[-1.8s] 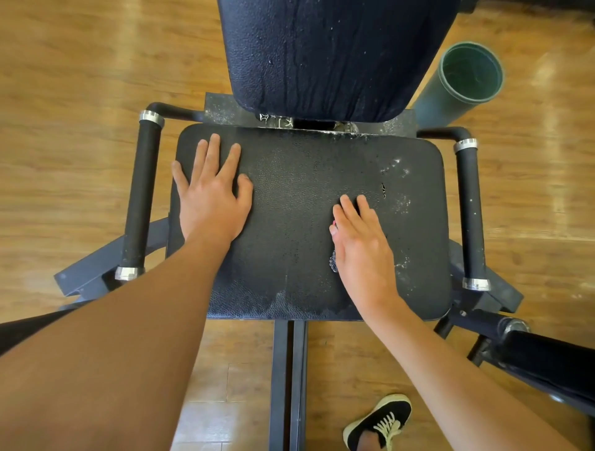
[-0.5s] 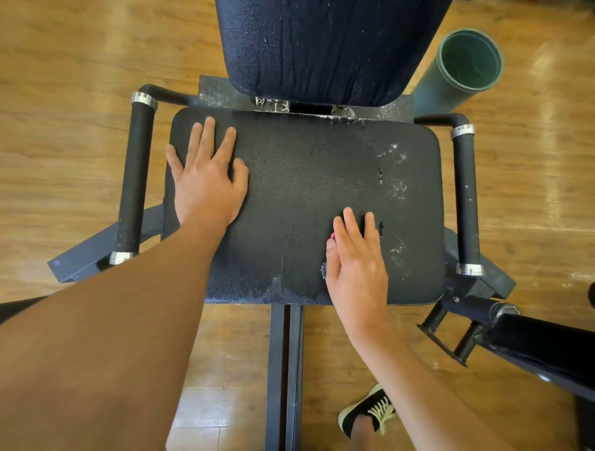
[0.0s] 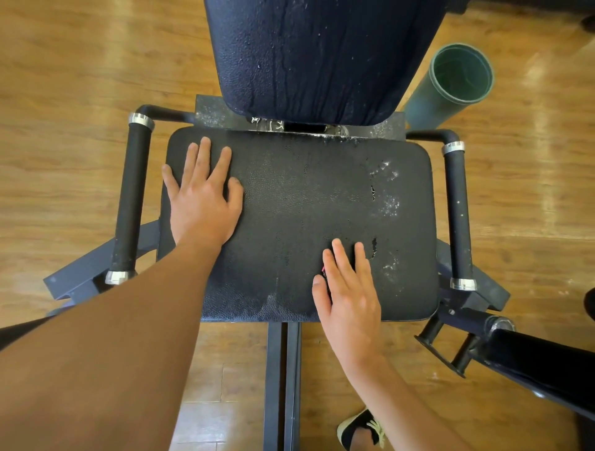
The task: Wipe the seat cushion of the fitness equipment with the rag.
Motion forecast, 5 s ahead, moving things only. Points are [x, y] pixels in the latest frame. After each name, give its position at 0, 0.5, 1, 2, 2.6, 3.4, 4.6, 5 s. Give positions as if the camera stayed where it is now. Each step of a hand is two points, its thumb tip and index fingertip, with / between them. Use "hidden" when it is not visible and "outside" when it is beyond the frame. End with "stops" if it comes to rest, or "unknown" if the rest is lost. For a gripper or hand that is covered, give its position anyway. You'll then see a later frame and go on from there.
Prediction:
dark rag with pink trim: [324, 274] [340, 213] [349, 152] [338, 195] [338, 210] [337, 245] [337, 252] [339, 272]
right hand: [327, 272]/[332, 253] [355, 187]/[362, 171] [343, 149]/[357, 148] [352, 164]/[353, 158] [349, 176]/[351, 166] [345, 210]/[345, 198] [348, 226]/[351, 208] [346, 241]/[349, 225]

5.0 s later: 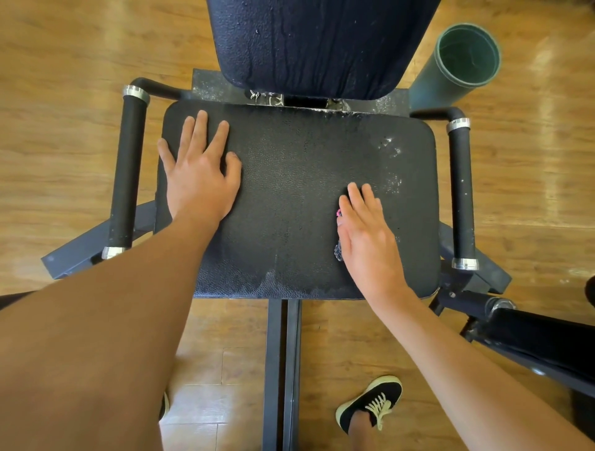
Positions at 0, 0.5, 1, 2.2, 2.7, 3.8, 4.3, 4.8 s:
dark rag with pink trim: [339, 250] [342, 284] [342, 271] [354, 151] [354, 184] [355, 180] [353, 185] [352, 214]
right hand: [347, 218]/[350, 203] [351, 255]/[351, 235] [353, 241]/[354, 224] [364, 123]/[368, 127] [363, 158]/[360, 145] [365, 152]/[364, 140] [362, 155]/[362, 143] [360, 184]/[358, 169]

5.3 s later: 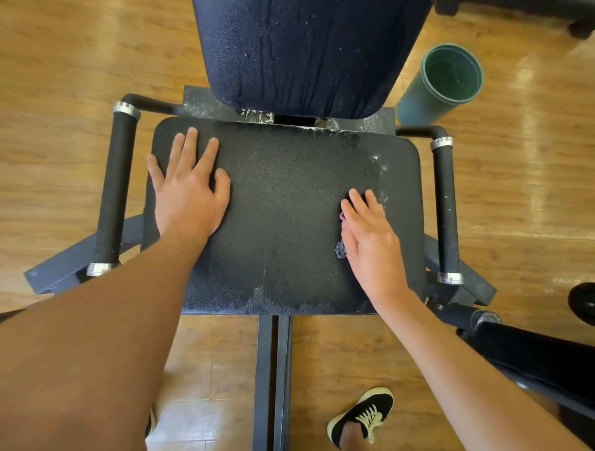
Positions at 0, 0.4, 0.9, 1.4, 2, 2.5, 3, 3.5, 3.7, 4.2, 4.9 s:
dark rag with pink trim: [341, 249] [342, 227] [342, 256] [343, 279] [345, 286] [351, 166] [354, 182] [355, 178] [357, 198] [358, 185] [357, 198]
right hand: [350, 224]/[348, 206] [351, 202]/[351, 187] [350, 226]/[350, 210] [355, 255]/[355, 235] [353, 257]/[354, 238] [365, 138]/[363, 134] [368, 161]/[366, 151] [368, 155]/[367, 146] [368, 173]/[365, 158] [368, 162]/[367, 153] [369, 177]/[367, 164]

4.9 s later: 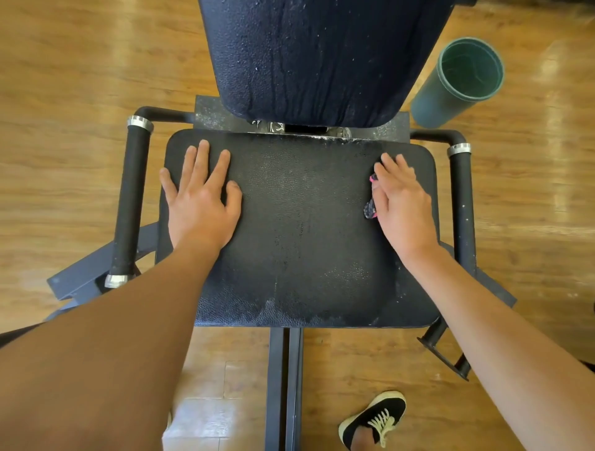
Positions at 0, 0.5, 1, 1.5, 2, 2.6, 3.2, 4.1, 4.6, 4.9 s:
dark rag with pink trim: [370, 208] [370, 212] [370, 245] [368, 269] [369, 270] [368, 301] [384, 240] [382, 193] [384, 198] [383, 202]
right hand: [382, 187]/[381, 174] [382, 184]/[385, 174] [377, 214]/[376, 201] [379, 245]/[375, 226] [380, 247]/[378, 228] [377, 275]/[375, 256] [397, 215]/[394, 201] [391, 168]/[389, 156] [392, 175]/[389, 162] [389, 172]/[390, 162]

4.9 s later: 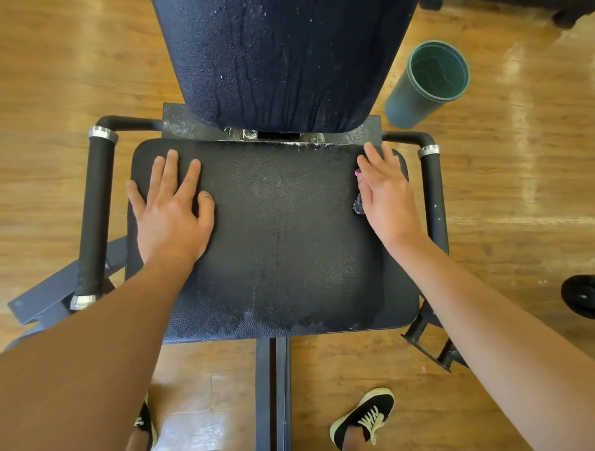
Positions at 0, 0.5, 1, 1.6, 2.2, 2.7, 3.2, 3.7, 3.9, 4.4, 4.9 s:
dark rag with pink trim: [359, 205] [361, 236] [360, 250] [359, 250] [357, 259] [355, 278] [357, 320] [358, 318] [362, 304] [376, 180] [369, 152]
left hand: [198, 190]/[189, 162] [197, 190]/[188, 161] [198, 189]/[188, 160] [199, 190]/[189, 160] [199, 190]/[190, 161] [198, 190]/[189, 161] [199, 191]/[189, 161] [246, 191]/[225, 159] [253, 196]/[230, 164] stops
right hand: [363, 176]/[364, 166] [367, 211]/[365, 197] [368, 226]/[365, 210] [370, 228]/[366, 212] [367, 237]/[368, 223] [364, 251]/[364, 235] [364, 291]/[360, 273] [361, 291]/[359, 270] [365, 275]/[362, 255] [383, 154]/[377, 142] [368, 157]/[373, 141]

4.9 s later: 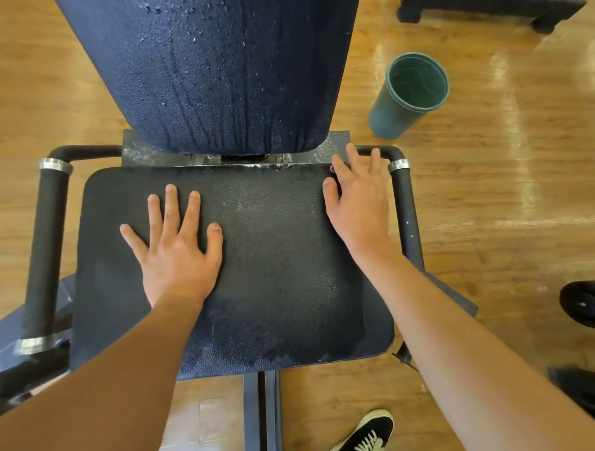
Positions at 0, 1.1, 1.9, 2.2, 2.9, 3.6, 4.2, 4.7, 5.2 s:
dark rag with pink trim: [334, 171] [334, 218] [333, 196] [333, 243] [333, 258] [336, 283] [336, 296] [340, 343] [346, 201]
right hand: [332, 177]/[338, 159] [340, 195]/[341, 175] [339, 171]/[342, 154] [338, 217]/[339, 196] [337, 229]/[337, 208] [340, 254]/[338, 231] [342, 265]/[343, 243] [345, 310]/[342, 283] [355, 175]/[352, 167]

